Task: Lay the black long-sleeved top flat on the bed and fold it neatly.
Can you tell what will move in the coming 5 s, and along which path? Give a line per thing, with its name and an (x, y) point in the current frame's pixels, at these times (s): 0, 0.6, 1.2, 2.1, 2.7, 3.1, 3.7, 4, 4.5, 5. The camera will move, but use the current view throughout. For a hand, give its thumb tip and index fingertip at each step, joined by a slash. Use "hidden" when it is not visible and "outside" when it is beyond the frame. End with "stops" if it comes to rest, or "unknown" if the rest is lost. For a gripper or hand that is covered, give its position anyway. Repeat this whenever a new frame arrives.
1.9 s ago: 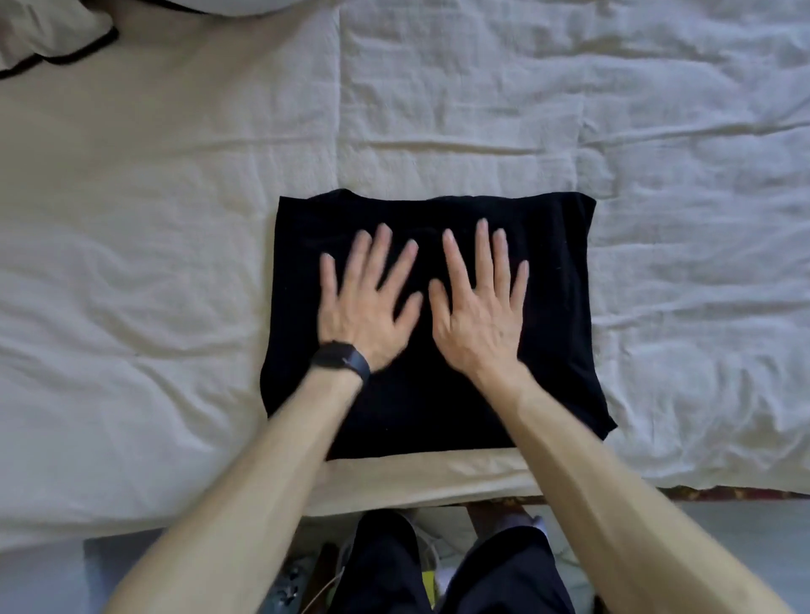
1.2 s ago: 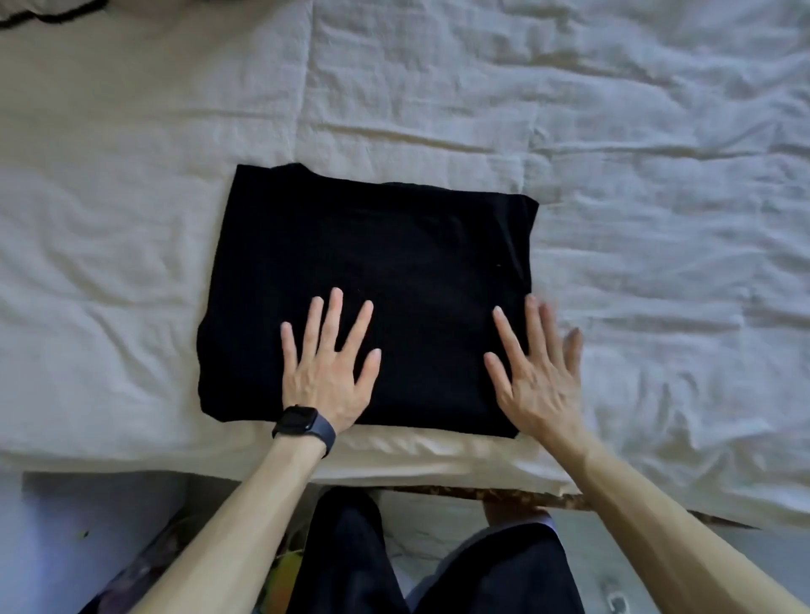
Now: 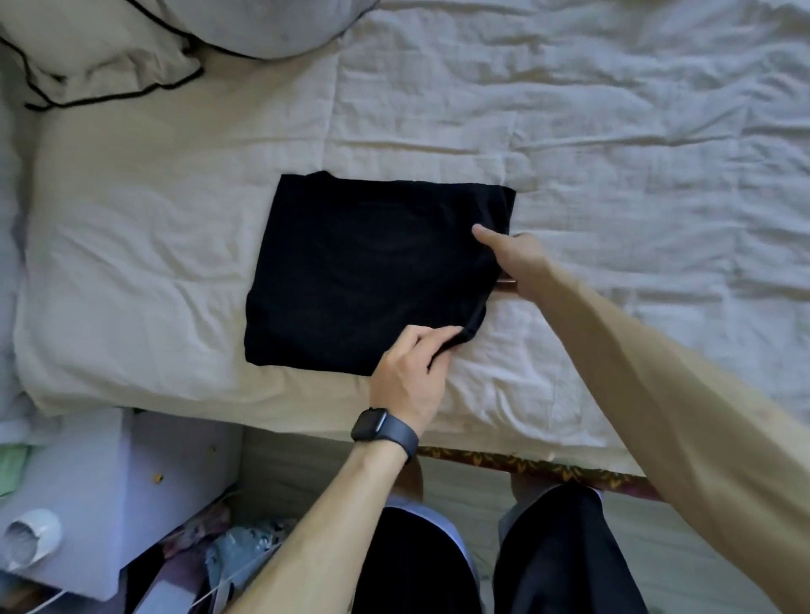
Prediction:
black long-sleeved top: (377, 272) (326, 264) (302, 278) (308, 271) (289, 349) (267, 417) (314, 350) (307, 349) (302, 352) hidden
left hand: (447, 345)/(454, 325) (356, 328)/(356, 317) (245, 343)/(248, 347) (262, 324)/(263, 333) (229, 401)/(234, 415) (209, 461)/(212, 434) (264, 305)/(264, 314) (265, 303)/(263, 316) (257, 324)/(260, 316) unknown
right hand: (471, 228)/(478, 248) (444, 220)/(450, 204) (281, 222)/(294, 204) (323, 340)/(344, 353) (330, 420)/(347, 423) (321, 478)/(319, 471) (356, 316)/(373, 328) (349, 313)/(380, 330) (347, 324)/(357, 317) unknown

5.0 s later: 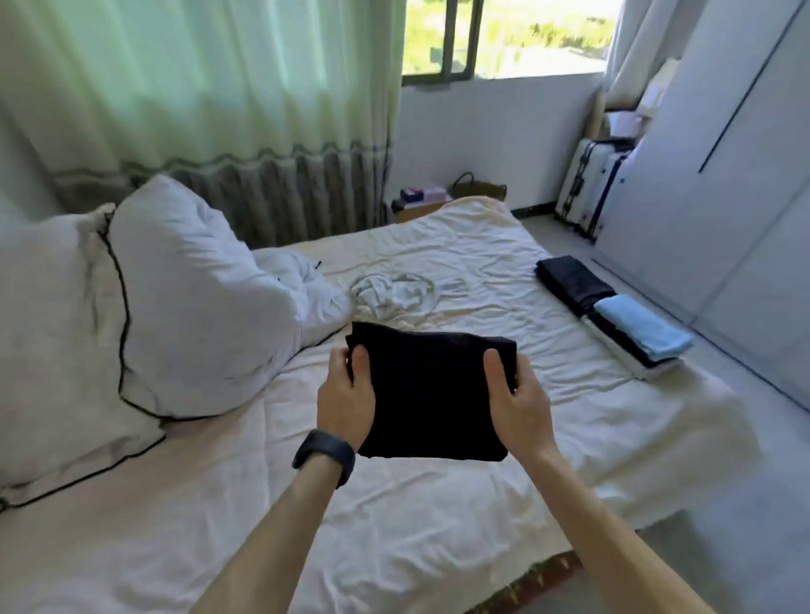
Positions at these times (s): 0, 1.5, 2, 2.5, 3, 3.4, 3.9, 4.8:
black long-sleeved top: (432, 394) outside outside outside outside (736, 170) (643, 160) (587, 255)
left hand: (357, 347)/(364, 365) outside outside outside (799, 201)/(791, 200) (712, 174)/(705, 174) (624, 167)/(621, 167) (595, 271)/(592, 283)
right hand: (489, 352)/(484, 366) outside outside outside outside (737, 157)/(728, 152) (638, 151)/(632, 150) (569, 242)/(565, 243)

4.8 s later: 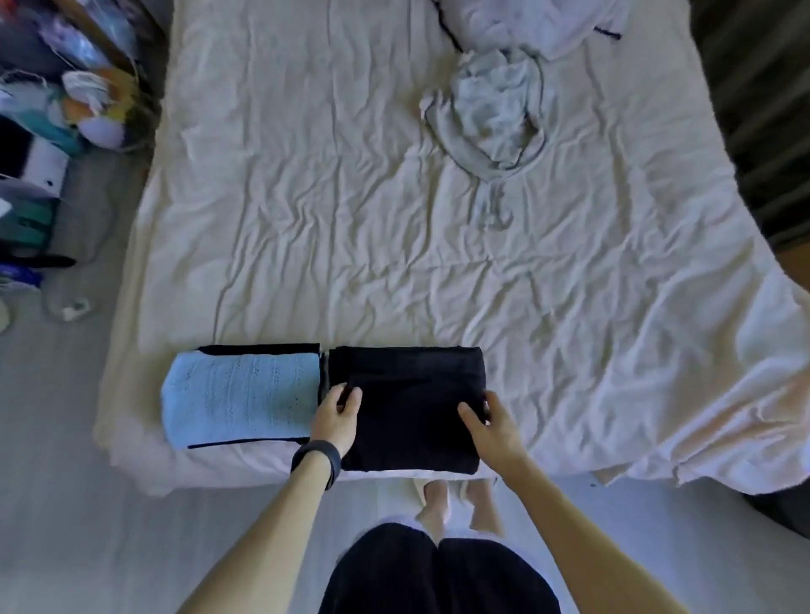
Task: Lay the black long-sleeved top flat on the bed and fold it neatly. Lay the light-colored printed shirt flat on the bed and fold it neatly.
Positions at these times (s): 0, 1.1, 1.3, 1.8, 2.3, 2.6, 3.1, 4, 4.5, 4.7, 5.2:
black long-sleeved top: (411, 420) (409, 397) (408, 394) (413, 399) stops
left hand: (357, 389)/(351, 384) (406, 412)/(400, 368) (406, 410)/(402, 366) (379, 387)/(379, 340) outside unknown
right hand: (462, 401)/(465, 394) (424, 394)/(435, 357) (423, 394)/(433, 357) (430, 397)/(423, 357) unknown

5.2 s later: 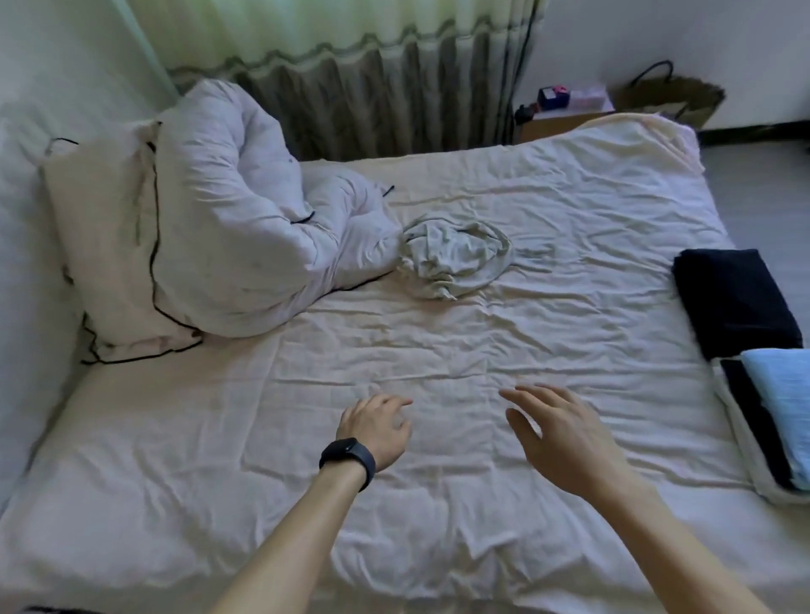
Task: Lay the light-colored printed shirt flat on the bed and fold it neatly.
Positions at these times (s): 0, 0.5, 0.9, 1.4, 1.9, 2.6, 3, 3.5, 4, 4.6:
light-colored printed shirt: (456, 254) (456, 254) (456, 254) (453, 255) (436, 280) (244, 379) (183, 421) (215, 447) (207, 461) (168, 429)
left hand: (407, 418)/(409, 398) (408, 404)/(410, 391) (429, 351)/(432, 327) (446, 298)/(448, 298) (402, 271)/(405, 274) (70, 221)/(78, 235) outside outside outside outside
right hand: (510, 411)/(501, 388) (452, 413)/(453, 406) (459, 356)/(473, 338) (460, 360)/(475, 340) (415, 305)/(430, 303) (274, 234)/(272, 207) (234, 330)/(240, 339) (263, 354)/(249, 375) (244, 329)/(264, 362) (158, 302)/(250, 358)

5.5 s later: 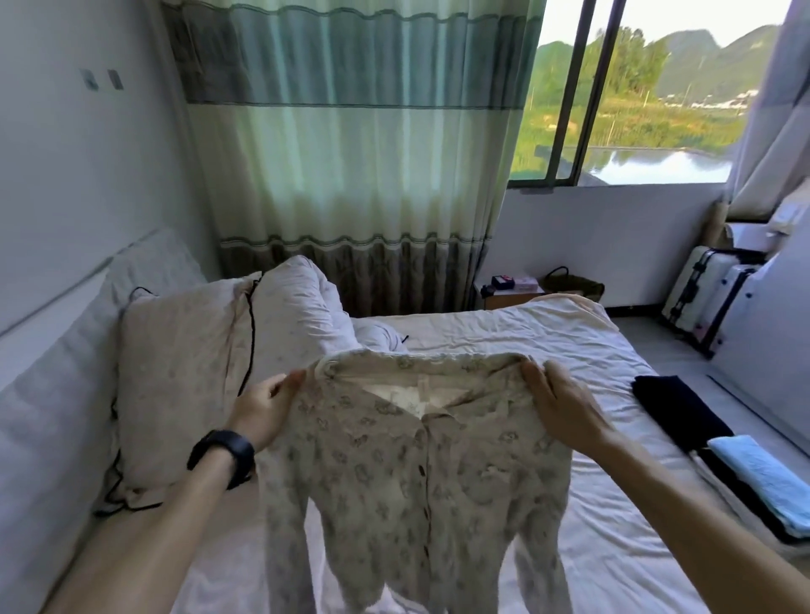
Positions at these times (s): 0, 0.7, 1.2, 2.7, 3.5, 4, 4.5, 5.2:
light-colored printed shirt: (421, 494) (467, 516) outside outside (427, 555) (428, 567) (431, 600) (430, 603)
left hand: (305, 364)/(300, 399) (330, 367)/(307, 390) (346, 536)/(273, 544) (293, 582)/(255, 575) (386, 515)/(381, 505) outside outside outside
right hand: (527, 363)/(540, 390) (601, 389)/(608, 406) (632, 485)/(671, 519) (658, 584)/outside (481, 514)/(479, 501) outside outside outside

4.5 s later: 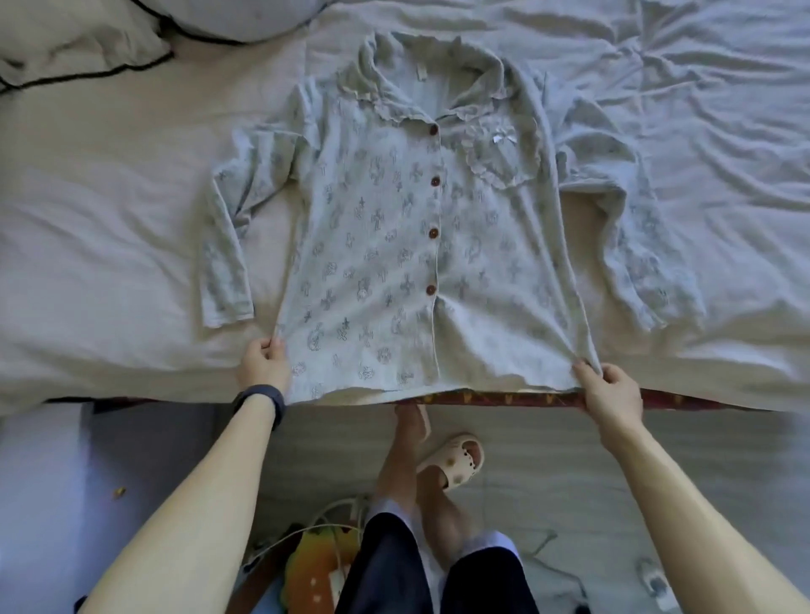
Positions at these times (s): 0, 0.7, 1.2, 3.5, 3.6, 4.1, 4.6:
light-colored printed shirt: (430, 228) (431, 233) (431, 230) (462, 210) (481, 203) (488, 187) (498, 140)
left hand: (277, 337)/(280, 347) (310, 354)/(285, 341) (415, 367)/(416, 357) (526, 128)/(520, 108) (548, 122)/(523, 101) (530, 129)/(516, 113) (696, 120)/(680, 102)
right hand: (577, 360)/(578, 378) (562, 371)/(591, 363) (498, 377)/(477, 353) (754, 201)/(752, 192) (789, 156)/(801, 147) outside/(805, 156) outside

